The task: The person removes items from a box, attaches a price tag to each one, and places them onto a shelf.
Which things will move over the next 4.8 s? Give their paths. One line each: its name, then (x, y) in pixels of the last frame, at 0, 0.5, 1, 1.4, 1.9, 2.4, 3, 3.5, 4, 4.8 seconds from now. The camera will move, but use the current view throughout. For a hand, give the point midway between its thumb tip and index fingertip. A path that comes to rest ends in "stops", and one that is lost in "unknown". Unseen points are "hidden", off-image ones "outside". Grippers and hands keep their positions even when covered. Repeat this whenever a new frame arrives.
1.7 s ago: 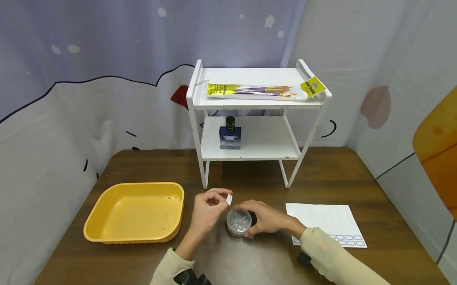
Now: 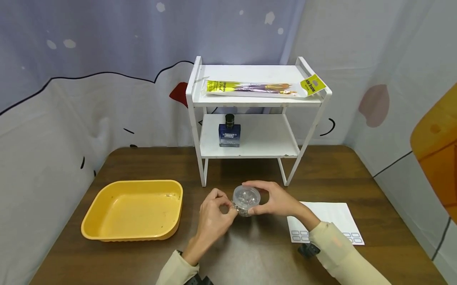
small clear round jar of metal pins: (246, 200) (251, 198) (257, 202) (258, 204) (255, 203) (252, 201) (247, 196) (249, 197) (255, 187) (259, 181)
small white price tag sticker: (234, 205) (238, 204) (244, 208) (248, 211) (247, 211) hidden hidden hidden (253, 193) (257, 187)
left hand: (230, 208) (234, 202) (240, 202) (241, 203) (240, 202) (241, 200) (238, 195) (239, 195) (221, 179) (194, 134)
right hand: (243, 197) (249, 194) (254, 196) (256, 197) (254, 197) (254, 195) (245, 198) (247, 198) (254, 189) (258, 183)

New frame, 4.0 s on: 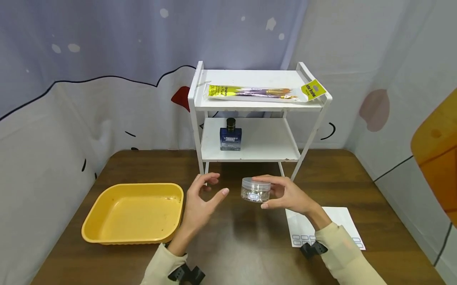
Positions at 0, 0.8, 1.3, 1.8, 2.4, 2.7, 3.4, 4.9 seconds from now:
small clear round jar of metal pins: (256, 190) (260, 184) (262, 177) (264, 167) (261, 155) (260, 150) (263, 146) (263, 145)
small white price tag sticker: (253, 196) (258, 190) (261, 184) (260, 174) (256, 161) (254, 155) (255, 151) hidden
left hand: (222, 182) (195, 137) (194, 129) stops
right hand: (254, 192) (259, 186) (261, 180) (263, 170) (258, 157) (257, 152) (259, 148) (259, 141)

